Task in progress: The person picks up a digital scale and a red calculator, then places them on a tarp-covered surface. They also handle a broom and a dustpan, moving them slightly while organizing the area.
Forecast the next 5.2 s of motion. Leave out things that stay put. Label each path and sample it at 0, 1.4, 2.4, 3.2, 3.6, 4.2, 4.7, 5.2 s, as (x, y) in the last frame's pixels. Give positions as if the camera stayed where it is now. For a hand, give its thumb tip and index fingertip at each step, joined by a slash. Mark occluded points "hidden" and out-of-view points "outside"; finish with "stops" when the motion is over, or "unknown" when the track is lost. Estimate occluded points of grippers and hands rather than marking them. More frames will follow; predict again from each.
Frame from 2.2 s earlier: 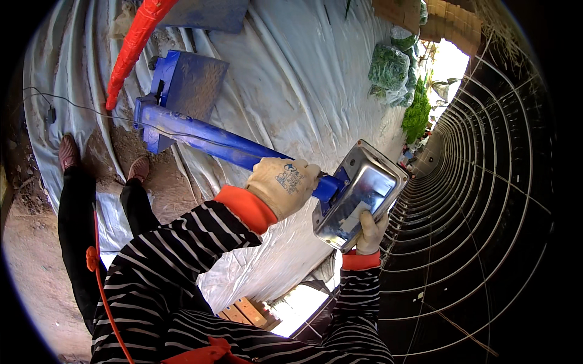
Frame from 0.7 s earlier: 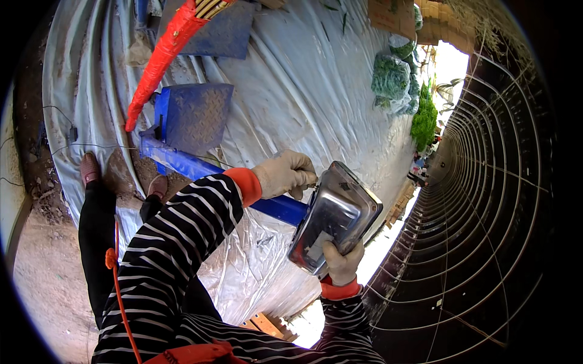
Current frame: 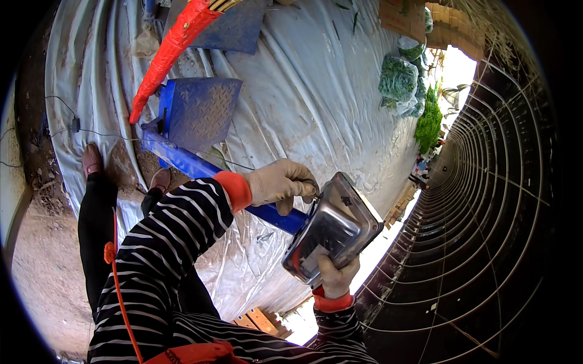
silver display head of blue platform scale: (332, 229) (219, 206) (121, 234) (127, 238) (117, 234) (119, 222) (107, 214) (103, 205)
left hand: (313, 190)/(312, 194) (196, 149)/(207, 132) (86, 183)/(91, 176) (100, 175)/(112, 177) (101, 179)/(113, 168) (59, 173)/(75, 173) (66, 218)/(71, 198) (63, 212)/(74, 196)
right hand: (324, 254)/(332, 239) (260, 230)/(266, 199) (160, 237)/(159, 231) (163, 235)/(163, 230) (147, 234)/(149, 228) (199, 220)/(191, 212) (236, 226)/(221, 224) (239, 239)/(225, 241)

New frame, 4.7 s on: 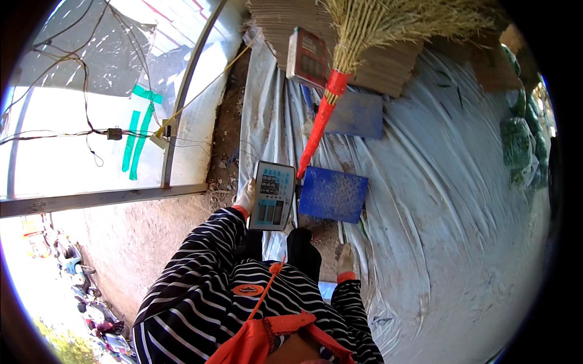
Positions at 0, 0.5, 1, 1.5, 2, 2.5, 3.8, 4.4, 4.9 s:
silver display head of blue platform scale: (272, 197) (271, 196) (247, 186) (268, 195) (257, 188) (272, 194) (273, 196) (269, 191) (267, 193)
left hand: (251, 181)/(256, 181) (249, 180)/(256, 184) (224, 167)/(231, 171) (255, 183)/(244, 190) (238, 173)/(236, 178) (253, 180)/(252, 184) (281, 165)/(288, 171) (286, 173)/(290, 177) (287, 180)/(290, 182)
right hand: (349, 244)/(340, 245) (349, 263)/(338, 264) (340, 262)/(330, 262) (348, 275)/(339, 276) (342, 268)/(335, 269) (346, 272)/(340, 273) (265, 186)/(280, 170) (265, 176)/(279, 160) (260, 177)/(274, 161)

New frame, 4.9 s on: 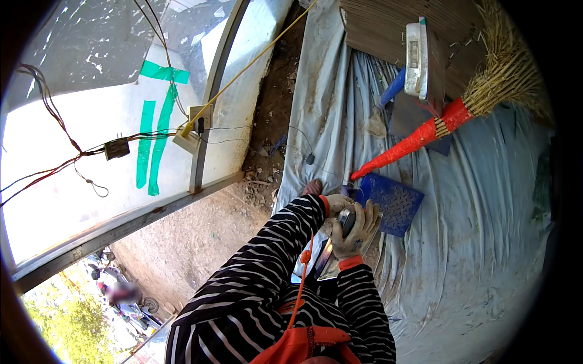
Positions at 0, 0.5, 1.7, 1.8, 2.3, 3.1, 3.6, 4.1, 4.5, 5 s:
silver display head of blue platform scale: (337, 233) (338, 233) (341, 236) (338, 235) (339, 237) (338, 236) (342, 236) (337, 238) (368, 259) (403, 276)
left hand: (357, 209)/(360, 210) (355, 211)/(358, 213) (358, 216)/(360, 218) (355, 214)/(357, 215) (359, 215)/(364, 216) (351, 216)/(351, 215) (353, 183)/(356, 188) (352, 213)/(352, 214) (362, 224)/(366, 225) (399, 252)/(401, 252)
right hand: (337, 220)/(359, 204) (339, 220)/(360, 203) (344, 223)/(362, 206) (341, 223)/(359, 204) (343, 225)/(362, 206) (337, 222)/(356, 203) (343, 222)/(364, 205) (337, 222)/(360, 202) (371, 257)/(392, 235) (410, 286)/(428, 260)

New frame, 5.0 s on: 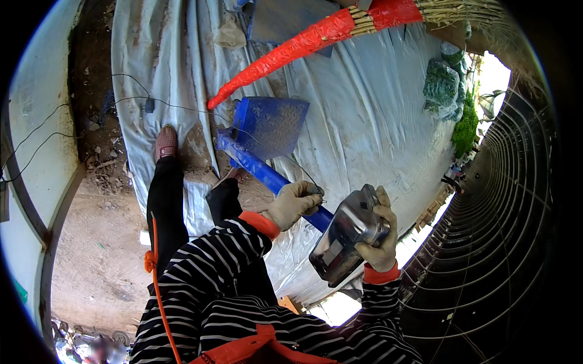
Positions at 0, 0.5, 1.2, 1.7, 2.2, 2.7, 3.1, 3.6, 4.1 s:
silver display head of blue platform scale: (348, 236) (379, 239) (370, 234) (376, 236) (354, 231) (267, 233) (257, 222) (253, 220) (255, 217)
left hand: (319, 197)/(321, 195) (358, 201)/(358, 199) (355, 203)/(357, 201) (364, 201)/(365, 198) (349, 195)/(350, 195) (258, 170)/(283, 172) (240, 158)/(268, 174) (235, 154)/(258, 167) (224, 137)/(233, 143)
right hand: (361, 243)/(376, 210) (391, 236)/(399, 215) (380, 249)/(397, 216) (385, 246)/(398, 216) (368, 243)/(386, 207) (264, 226)/(309, 177) (234, 241)/(291, 192) (236, 242)/(288, 187) (276, 223)/(273, 209)

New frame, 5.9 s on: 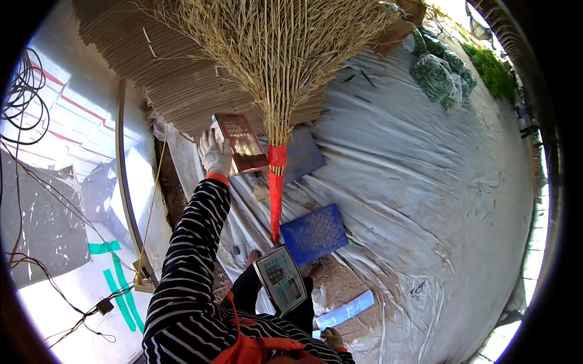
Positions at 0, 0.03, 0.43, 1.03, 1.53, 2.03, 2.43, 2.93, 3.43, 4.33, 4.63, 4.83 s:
red calculator-style scale display: (240, 143) (243, 145) (238, 147) (203, 163) (229, 199) (218, 206) (214, 207) (212, 210) (211, 211) (223, 181) (225, 176) (219, 179)
left hand: (229, 140)/(213, 131) (238, 143)/(224, 129) (232, 112)/(244, 116) (205, 133)/(190, 133) (202, 172)/(199, 175) (193, 177)/(196, 178) (188, 177)/(192, 179) (188, 179)/(192, 182) (186, 178)/(191, 181) (204, 142)/(206, 142) stops
right hand: (327, 327)/(325, 327) (324, 330)/(322, 330) (322, 326)/(321, 324) (325, 319)/(324, 318) (253, 203)/(256, 195) (242, 206)/(246, 200) (241, 208)/(244, 199) (240, 205)/(243, 204) (241, 204)/(241, 206) (252, 183)/(241, 185) stops

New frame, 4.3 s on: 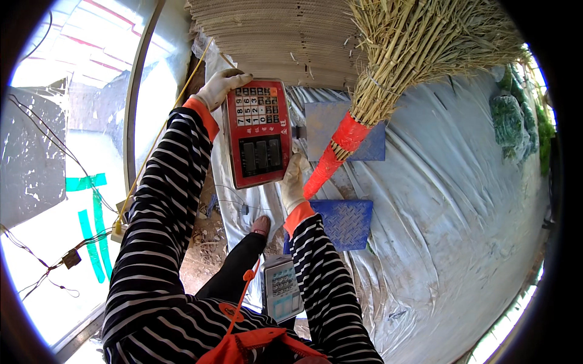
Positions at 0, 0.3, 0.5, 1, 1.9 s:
red calculator-style scale display: (259, 133) (263, 128) (254, 129) (260, 126) (289, 98)
left hand: (250, 76)/(252, 77) (257, 71)/(258, 73) (252, 71)/(252, 73) (263, 67)/(262, 67) (250, 209)/(247, 201)
right hand: (297, 156)/(281, 150) (300, 155)/(282, 147) (297, 154)/(279, 147) (303, 155)/(289, 146) (342, 316)/(339, 316)

